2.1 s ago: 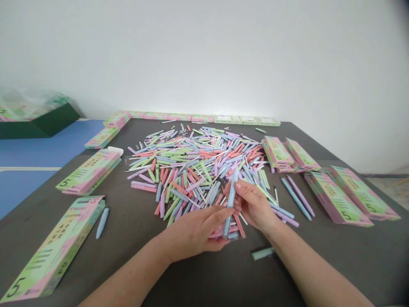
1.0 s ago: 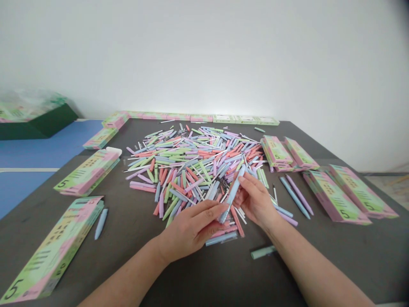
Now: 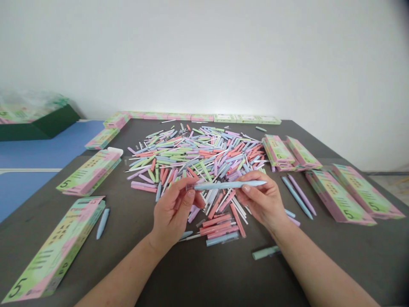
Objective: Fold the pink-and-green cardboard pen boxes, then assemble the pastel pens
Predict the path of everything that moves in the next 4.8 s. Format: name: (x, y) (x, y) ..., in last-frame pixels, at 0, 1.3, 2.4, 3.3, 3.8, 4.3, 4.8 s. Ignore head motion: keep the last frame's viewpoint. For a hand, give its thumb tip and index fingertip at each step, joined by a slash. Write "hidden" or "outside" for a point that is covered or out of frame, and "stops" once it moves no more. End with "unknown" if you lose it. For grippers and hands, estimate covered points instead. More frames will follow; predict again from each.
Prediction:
light blue pen: (227, 185) (212, 188) (217, 189) (261, 162) (294, 189) (288, 191) (286, 192)
light blue pen barrel: (103, 223) (103, 223) (103, 223) (103, 223) (103, 223) (132, 212) (158, 203)
left hand: (194, 195)/(198, 182) (187, 186)/(198, 179) (188, 186)/(201, 184) (191, 182)/(189, 170) (191, 183)/(194, 177) (129, 202)/(131, 198) (104, 221)/(110, 215)
right hand: (242, 188)/(243, 183) (224, 193)/(223, 188) (225, 193)/(227, 186) (262, 164)/(258, 163) (294, 190)/(296, 191) (289, 196)/(293, 197) (289, 197)/(291, 198)

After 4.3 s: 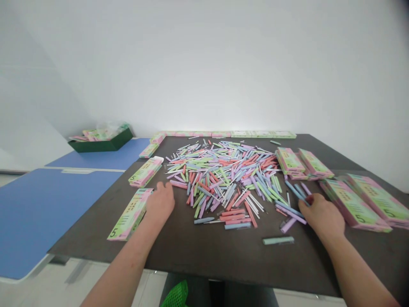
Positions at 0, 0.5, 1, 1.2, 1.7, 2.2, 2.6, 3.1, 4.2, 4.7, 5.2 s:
light blue pen: (297, 194) (294, 193) (295, 191) (288, 192) stops
light blue pen barrel: (172, 199) (189, 195) (204, 191) (216, 187) (218, 186) hidden hidden hidden hidden hidden hidden
coral pink pen barrel: hidden hidden hidden hidden hidden (231, 205) (229, 196) (230, 188) (231, 189) (232, 189) (235, 187)
left hand: (171, 191)/(171, 191) (155, 203)/(156, 202) (197, 190)/(196, 188) (213, 187)/(213, 184) (216, 189)/(215, 185) (218, 191)/(220, 187) (222, 195)/(224, 190) (224, 192)/(227, 189) (216, 180)/(228, 192) (216, 182)/(228, 190) (218, 193)/(224, 192)
right hand: (301, 201)/(306, 203) (301, 202)/(304, 203) (302, 200)/(303, 201) (290, 192)/(290, 192) (237, 200)/(231, 203) (236, 205)/(231, 201) (233, 198)/(234, 198) (238, 192)/(235, 186) (241, 184)/(240, 184) (240, 186)/(240, 186) (243, 183)/(242, 183)

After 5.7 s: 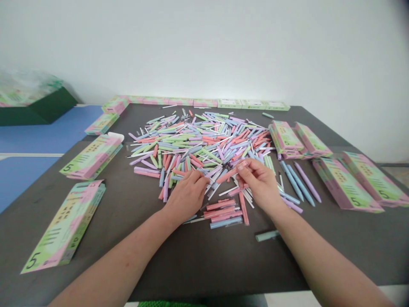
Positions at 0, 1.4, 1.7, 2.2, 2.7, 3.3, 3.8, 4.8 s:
coral pink pen barrel: (228, 175) (202, 178) (202, 178) (207, 181) (205, 185) (196, 184) (192, 181) (191, 181)
left hand: (205, 185)/(210, 183) (207, 182)/(208, 177) (207, 182)/(208, 181) (210, 183)/(211, 184) (212, 185)/(206, 186) (218, 188)/(215, 186) (213, 185)/(214, 186) (213, 187)/(213, 185)
right hand: (237, 167)/(238, 172) (230, 174)/(230, 175) (236, 175)/(232, 179) (233, 180)/(228, 179) (226, 180)/(223, 181) (228, 185)/(218, 185) (231, 180)/(227, 180) (228, 189)/(228, 187)

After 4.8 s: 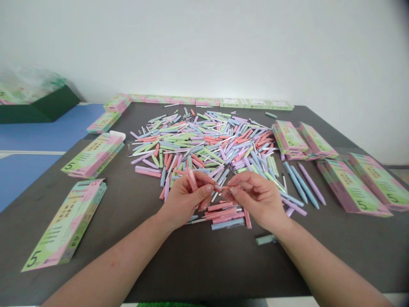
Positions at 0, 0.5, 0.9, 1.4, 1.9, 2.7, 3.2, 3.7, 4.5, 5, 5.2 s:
coral pink pen barrel: (192, 181) (193, 183) (193, 184) (194, 183) (199, 186) (190, 177) (192, 178) (202, 185) (193, 179) (209, 183) (214, 182)
left hand: (215, 188)/(215, 185) (217, 190)/(215, 188) (217, 192)/(217, 188) (218, 188)/(215, 186) (221, 190)/(219, 189) (211, 178)/(209, 176) (215, 181)/(212, 179) (221, 190)/(220, 190) (195, 165)/(201, 177) (211, 183)/(211, 180) (215, 186)/(215, 181)
right hand: (230, 190)/(231, 188) (231, 192)/(228, 190) (231, 193)/(227, 189) (234, 186)/(221, 183) (228, 185)/(225, 184) (220, 195)/(215, 196) (218, 192)/(215, 195) (218, 190)/(217, 188) (225, 186)/(223, 185) (230, 181)/(228, 181) (228, 181)/(226, 180)

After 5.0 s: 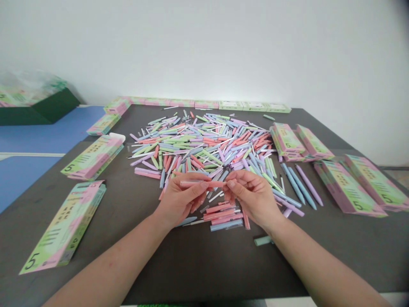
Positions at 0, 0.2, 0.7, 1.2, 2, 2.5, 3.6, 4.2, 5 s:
coral pink pen barrel: (208, 184) (213, 184) (214, 183) (207, 176) (206, 175) (208, 176) (185, 168) stops
left hand: (210, 185)/(210, 181) (214, 188)/(214, 183) (217, 189)/(217, 183) (209, 180)/(210, 174) (208, 177)/(210, 173) (211, 179)/(213, 178) (196, 171)/(197, 178) stops
right hand: (228, 183)/(226, 182) (226, 182)/(225, 181) (226, 181)/(218, 178) (228, 181)/(221, 178) (216, 197)/(215, 199) (231, 179)/(227, 177) (243, 187)/(242, 192) (242, 207)/(245, 217) (240, 201)/(238, 202)

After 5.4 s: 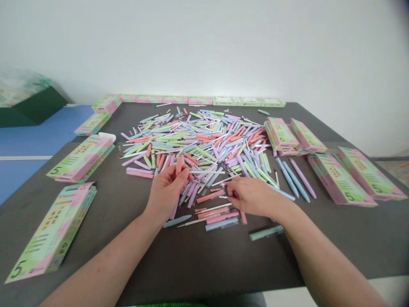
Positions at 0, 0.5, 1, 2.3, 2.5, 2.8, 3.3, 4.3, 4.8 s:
coral pink pen barrel: (179, 166) (176, 166) (172, 165) (178, 168) (179, 168) (182, 171) (194, 173) (204, 187) (204, 187)
white ink refill: hidden (210, 172) (208, 170) (211, 172) (212, 173) (213, 175) (225, 166) (221, 183) (221, 182)
left hand: (190, 171)/(190, 175) (190, 170)/(189, 171) (188, 168)/(186, 168) (189, 173)/(190, 172) (190, 174)/(191, 174) (194, 175)/(195, 178) (195, 175)/(203, 175) (207, 189)/(213, 189) (205, 190)/(213, 188)
right hand: (233, 196)/(233, 199) (233, 184)/(233, 181) (239, 175)/(235, 171) (232, 177)/(229, 171) (231, 177)/(228, 173) (229, 177)/(226, 174) (247, 165)/(243, 163) (232, 179)/(230, 180) (232, 178)/(230, 179)

